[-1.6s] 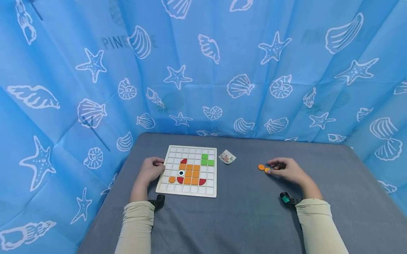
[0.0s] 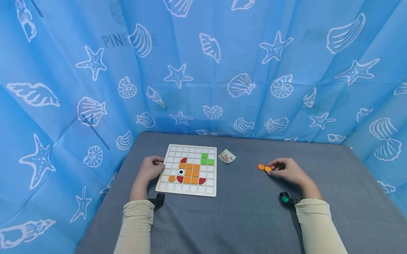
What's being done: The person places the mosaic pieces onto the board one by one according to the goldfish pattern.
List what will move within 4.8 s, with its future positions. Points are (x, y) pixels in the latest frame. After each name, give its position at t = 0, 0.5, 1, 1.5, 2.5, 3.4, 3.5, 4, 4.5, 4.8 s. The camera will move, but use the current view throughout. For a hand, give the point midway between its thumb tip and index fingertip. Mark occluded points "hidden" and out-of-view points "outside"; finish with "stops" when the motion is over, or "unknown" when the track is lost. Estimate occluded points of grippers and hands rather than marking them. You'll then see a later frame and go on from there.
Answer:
orange round mosaic piece: (268, 169) (256, 162) (211, 162) (179, 167) (167, 171) stops
right hand: (272, 170) (260, 163) (215, 163) (183, 168) (173, 171) (173, 170) (176, 167) (217, 156) (258, 162) (263, 165)

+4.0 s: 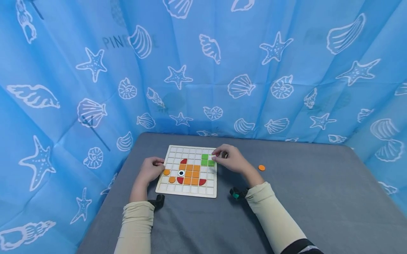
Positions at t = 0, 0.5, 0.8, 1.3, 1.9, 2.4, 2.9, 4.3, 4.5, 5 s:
orange round mosaic piece: (261, 167) (261, 167) (261, 167) (262, 168) (262, 168) (261, 168) (255, 164) (171, 159) stops
right hand: (217, 157) (259, 162) (264, 166) (265, 170) (265, 169) (265, 169) (258, 165) (174, 160) stops

